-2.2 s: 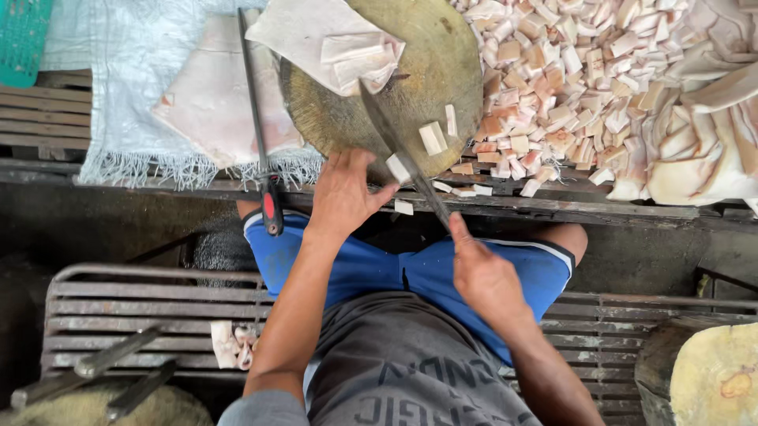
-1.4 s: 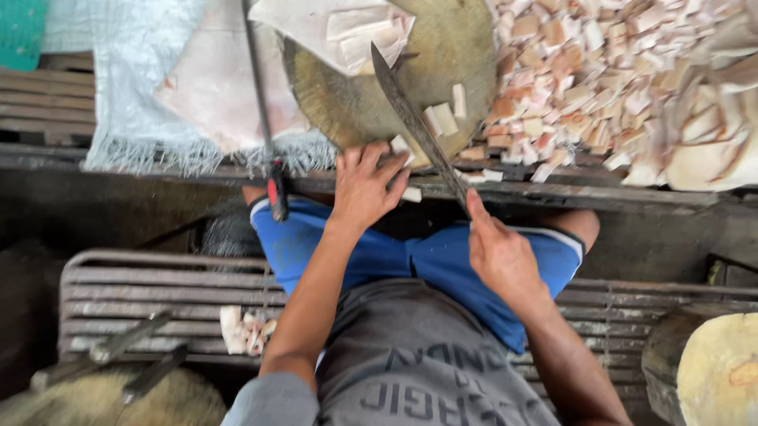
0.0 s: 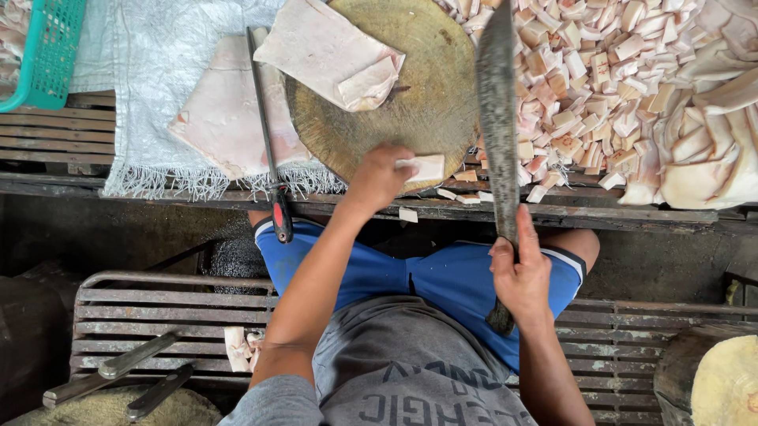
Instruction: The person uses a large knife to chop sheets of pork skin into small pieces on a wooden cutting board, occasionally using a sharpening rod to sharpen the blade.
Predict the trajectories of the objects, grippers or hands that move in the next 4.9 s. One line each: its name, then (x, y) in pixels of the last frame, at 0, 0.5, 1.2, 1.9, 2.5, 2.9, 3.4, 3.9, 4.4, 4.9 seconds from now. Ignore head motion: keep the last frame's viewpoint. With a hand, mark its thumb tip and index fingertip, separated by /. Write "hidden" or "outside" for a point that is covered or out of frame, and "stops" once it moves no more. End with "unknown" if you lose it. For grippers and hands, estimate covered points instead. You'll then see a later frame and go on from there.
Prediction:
large knife: (501, 148) (616, 124) (542, 131) (542, 131) (582, 132) (429, 149) (481, 153) (525, 155) (471, 157) (432, 161)
pork skin strip: (420, 168) (416, 167) (424, 163) (410, 168) (403, 169) (398, 166) hidden hidden hidden hidden
pork skin strip: (367, 80) (367, 80) (367, 80) (367, 80) (367, 80) (367, 80) (367, 80) (385, 94) (415, 167) (410, 175)
left hand: (418, 168)/(413, 151) (404, 192)/(398, 164) (415, 180)/(410, 160) (411, 188)/(399, 166) (414, 196)/(392, 174) (413, 200)/(393, 174) (331, 107)/(321, 82) (380, 101)/(373, 93) (399, 169)/(397, 160) (395, 165)/(393, 159)
right hand: (502, 245)/(525, 207) (526, 252)/(563, 237) (536, 241)/(569, 208) (539, 249)/(562, 214) (535, 257)/(563, 226) (475, 248)/(476, 208) (508, 232)/(523, 200) (522, 234)/(543, 200) (490, 245)/(506, 207) (475, 250)/(476, 211)

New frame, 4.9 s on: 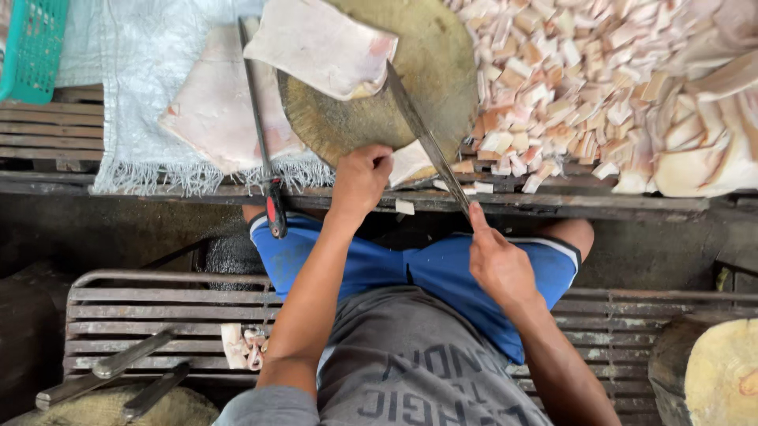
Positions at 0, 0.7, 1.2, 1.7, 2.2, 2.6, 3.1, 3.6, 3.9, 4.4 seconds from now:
large knife: (431, 148) (430, 129) (418, 142) (569, 116) (456, 150) (492, 94) (505, 148) (471, 160) (515, 136) (494, 126)
rectangular pork skin sheet: (320, 47) (320, 47) (320, 47) (320, 47) (320, 47) (320, 47) (339, 58) (390, 97) (394, 102) (384, 121)
left hand: (393, 153)/(391, 148) (392, 159)/(390, 156) (400, 157)/(393, 152) (397, 158)/(388, 154) (400, 167)/(391, 156) (348, 127)/(329, 98) (390, 106)/(386, 93) (357, 93)/(297, 61) (369, 105)/(356, 88) (379, 119)/(366, 102)
right hand: (476, 237)/(476, 197) (478, 234)/(479, 196) (472, 244)/(472, 204) (521, 244)/(559, 224) (489, 248)/(497, 208) (519, 171)/(538, 137) (509, 215)/(528, 186) (473, 230)/(471, 204) (504, 226)/(503, 221) (507, 208)/(512, 218)

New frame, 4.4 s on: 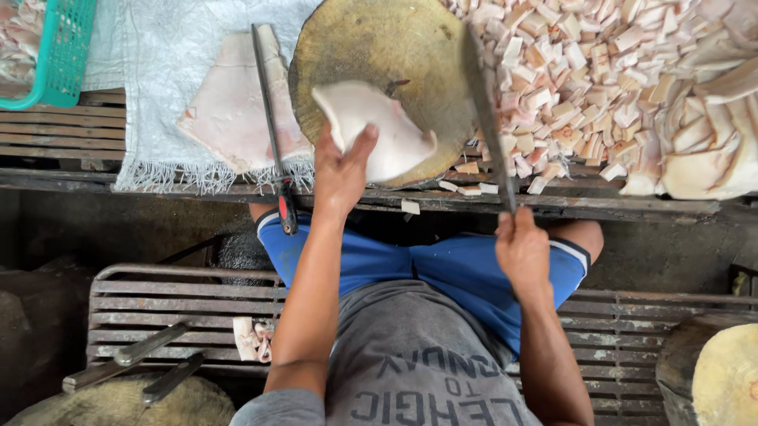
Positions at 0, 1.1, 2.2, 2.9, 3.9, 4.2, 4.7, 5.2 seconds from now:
large knife: (490, 133) (432, 138) (452, 135) (645, 165) (409, 146) (628, 132) (429, 147) (631, 185)
rectangular pork skin sheet: (374, 130) (374, 144) (366, 152) (373, 143) (374, 154) (381, 149) stops
left hand: (374, 127)/(362, 110) (361, 162)/(353, 149) (358, 166)/(352, 158) (367, 158)/(359, 144) (372, 166)/(367, 164) (372, 166)/(368, 164) (375, 166)/(377, 162) (375, 165)/(376, 164)
right hand: (505, 213)/(509, 223) (468, 219)/(479, 220) (473, 215)/(484, 222) (546, 208)/(553, 207) (443, 219)/(456, 223) (544, 215)/(548, 215) (466, 232)/(482, 233) (503, 212)/(517, 202)

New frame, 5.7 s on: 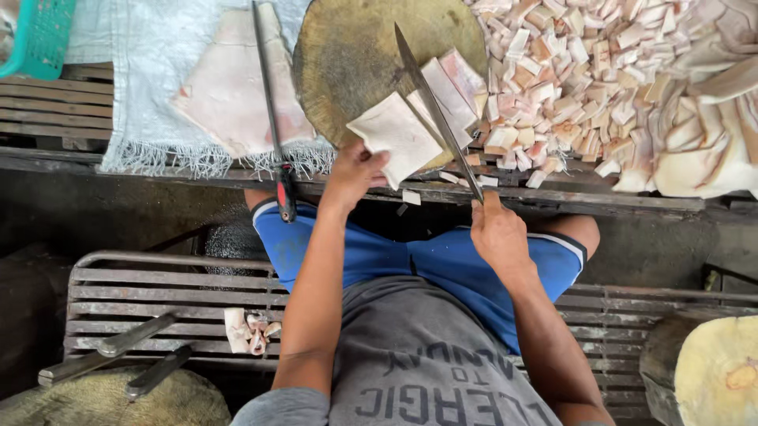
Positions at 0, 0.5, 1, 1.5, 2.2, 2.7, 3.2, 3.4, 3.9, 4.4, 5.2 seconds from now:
large knife: (441, 122) (416, 136) (466, 137) (421, 142) (426, 147) (420, 131) (651, 164) (409, 142) (433, 131) (506, 160) (510, 161)
rectangular pork skin sheet: (394, 137) (394, 143) (403, 140) (392, 153) (383, 158) (390, 136) (389, 135) (389, 135) hidden hidden hidden
pork skin strip: hidden hidden hidden hidden hidden hidden hidden hidden (416, 159) (432, 124) (432, 124)
bunch of pork skin strips: hidden hidden hidden hidden hidden (454, 92) (454, 92) (454, 92) (454, 92) (474, 82) (486, 94)
left hand: (385, 154)/(385, 147) (390, 155)/(382, 161) (384, 129)/(387, 121) (369, 144)/(355, 132) (364, 144)/(359, 134) (369, 124)/(357, 110) (344, 133)/(339, 129) (347, 128)/(340, 123) (411, 147)/(399, 136) (421, 163)/(468, 85) (435, 144)/(493, 80)
right hand: (476, 205)/(486, 202) (454, 210)/(466, 213) (482, 217)/(487, 224) (457, 218)/(466, 221) (468, 218)/(481, 214) (455, 214)/(468, 216) (554, 205)/(550, 203) (445, 207)/(464, 207) (450, 181)/(460, 184) (499, 203)/(492, 214) (501, 207)/(494, 215)

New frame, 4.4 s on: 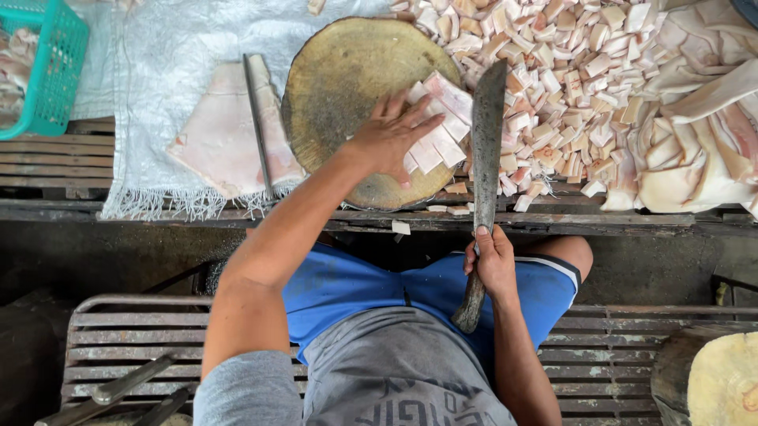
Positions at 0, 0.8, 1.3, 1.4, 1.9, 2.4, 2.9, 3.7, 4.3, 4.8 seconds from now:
large knife: (486, 183) (490, 184) (491, 184) (491, 184) (489, 180) (487, 182) (468, 169) (514, 143) (608, 137) (478, 133)
pork skin strip: (409, 161) (409, 161) (409, 161) (409, 161) (374, 153) (338, 145) (425, 165) (420, 171) stops
bunch of pork skin strips: (441, 116) (457, 123) (409, 125) (386, 101) (335, 84) stops
left hand: (402, 192)/(441, 116) (414, 173)/(465, 109) (391, 150)/(404, 129) (379, 132)/(379, 99) (389, 136)/(374, 101) (344, 167)/(312, 131) (416, 183)/(420, 151) (398, 202)/(395, 176) (405, 195)/(404, 177) (407, 193)/(406, 177)
right hand: (482, 225)/(476, 237) (485, 230)/(479, 237) (483, 230)/(479, 238) (484, 231)/(481, 238) (484, 229)/(477, 235) (487, 229)/(475, 235) (478, 233)/(482, 218) (511, 230)/(519, 215) (555, 248)/(596, 220) (503, 240)/(515, 204)

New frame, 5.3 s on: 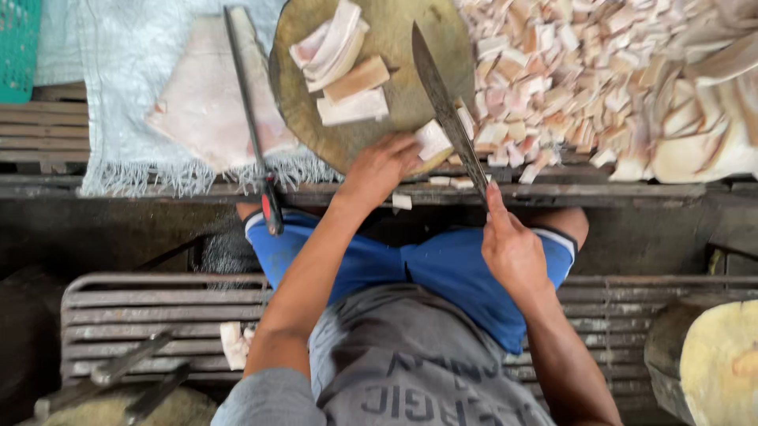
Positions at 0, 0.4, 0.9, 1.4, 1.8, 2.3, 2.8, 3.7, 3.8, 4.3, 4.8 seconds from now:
large knife: (452, 124) (564, 108) (492, 133) (486, 140) (450, 130) (514, 121) (628, 119) (423, 138) (433, 130) (433, 155) (520, 140)
pork skin strip: (431, 141) (427, 105) (445, 105) (435, 152) (423, 138) (427, 138) (419, 140) (402, 146) (397, 140) hidden hidden
flat pork skin strip: (352, 108) (352, 108) (352, 108) (352, 108) (352, 108) (352, 108) (352, 108) (352, 108) (352, 108) (352, 108) (380, 97)
left hand: (416, 170)/(418, 154) (453, 139)/(423, 88) (440, 102)/(431, 75) (419, 164)/(424, 144) (418, 160)/(413, 141) (419, 160)/(412, 140) (417, 161)/(403, 139) (419, 178)/(398, 136) (420, 176)/(402, 137) (319, 118)/(319, 96) (353, 119)/(334, 88)
right hand: (489, 231)/(495, 193) (552, 210)/(584, 168) (504, 210)/(517, 172) (497, 219)/(513, 181) (477, 225)/(484, 184) (504, 225)/(515, 189) (555, 239)/(605, 219) (474, 246)/(473, 205) (475, 239)/(478, 197) (491, 243)/(491, 206) (523, 212)/(540, 175)

